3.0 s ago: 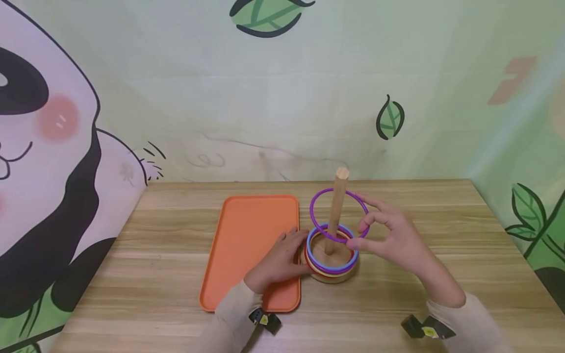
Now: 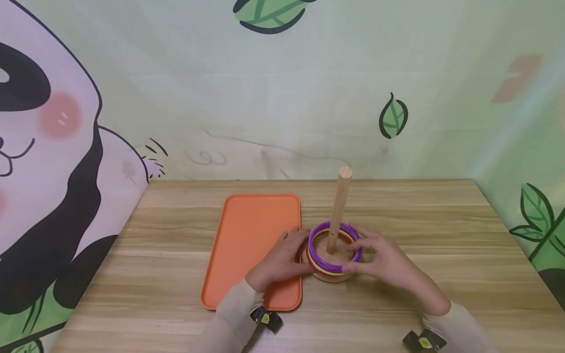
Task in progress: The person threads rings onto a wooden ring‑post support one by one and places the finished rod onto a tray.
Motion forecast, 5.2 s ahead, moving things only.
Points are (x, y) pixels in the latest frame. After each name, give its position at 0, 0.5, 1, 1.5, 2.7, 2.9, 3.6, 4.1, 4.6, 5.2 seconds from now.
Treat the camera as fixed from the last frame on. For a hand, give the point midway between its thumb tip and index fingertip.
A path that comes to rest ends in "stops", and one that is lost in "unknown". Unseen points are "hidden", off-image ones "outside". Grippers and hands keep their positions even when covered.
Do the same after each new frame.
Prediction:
orange plastic tray: (256, 250) (256, 250) (256, 250) (256, 250) (256, 250) (256, 250) (256, 250) (257, 250) (261, 252) (276, 255)
left hand: (312, 243) (311, 243) (305, 244) (279, 224) (222, 225) (222, 227) (222, 228) (222, 228) (225, 229) (238, 231)
right hand: (337, 254) (335, 243) (331, 217) (326, 211) (326, 213) (327, 212) (326, 211) (329, 209) (332, 204) (333, 201)

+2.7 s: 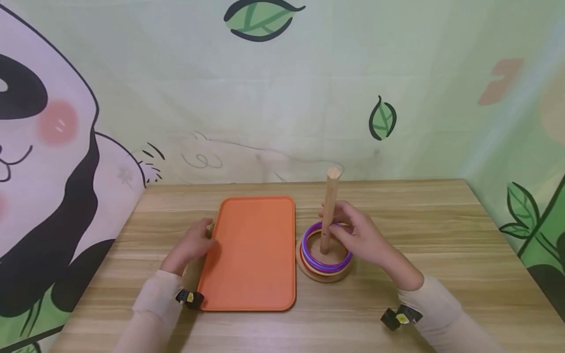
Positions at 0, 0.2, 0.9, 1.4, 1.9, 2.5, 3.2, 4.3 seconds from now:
wooden ring post with stacked rings: (325, 238) (325, 238) (325, 238) (327, 236) (328, 232) (328, 229) (327, 226) (327, 232)
orange plastic tray: (251, 251) (251, 251) (251, 251) (252, 252) (256, 253) (270, 256) (286, 257) (315, 262)
left hand: (218, 227) (218, 229) (218, 230) (218, 230) (221, 231) (234, 233) (249, 234) (272, 238)
right hand: (318, 213) (319, 213) (318, 211) (321, 209) (323, 205) (324, 201) (322, 199) (320, 204)

